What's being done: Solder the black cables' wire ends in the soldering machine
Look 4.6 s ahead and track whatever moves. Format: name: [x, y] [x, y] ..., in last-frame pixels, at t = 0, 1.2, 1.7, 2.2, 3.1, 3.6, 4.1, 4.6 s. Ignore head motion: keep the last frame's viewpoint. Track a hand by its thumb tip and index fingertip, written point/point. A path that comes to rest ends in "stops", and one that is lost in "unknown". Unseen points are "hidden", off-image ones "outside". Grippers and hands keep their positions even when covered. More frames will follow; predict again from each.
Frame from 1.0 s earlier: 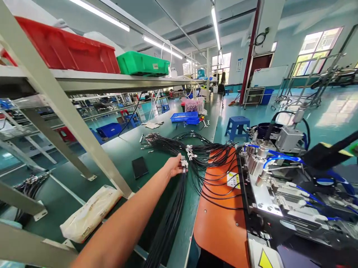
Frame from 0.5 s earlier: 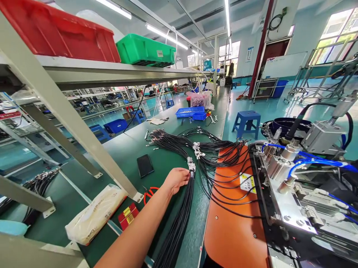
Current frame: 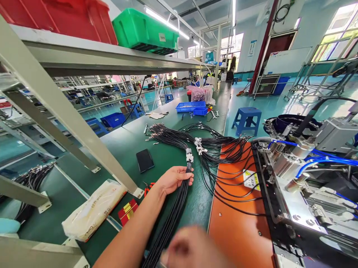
left hand: [195, 177]/[194, 173] [189, 174]/[193, 167] [189, 175]/[193, 166] [191, 175]/[195, 169] [191, 176]/[195, 171] [186, 171]/[190, 163] [189, 173]/[193, 166] [190, 175]/[193, 168]

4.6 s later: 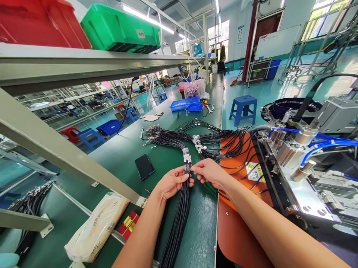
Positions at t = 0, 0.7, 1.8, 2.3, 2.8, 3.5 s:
bundle of black cables with white connectors: [182, 210] [183, 214] [185, 209] [184, 203] [186, 206] [186, 203]
left hand: [191, 177]/[194, 169] [195, 180]/[195, 172] [188, 168]/[189, 168] [192, 174]/[192, 172] [188, 167]/[189, 164] unknown

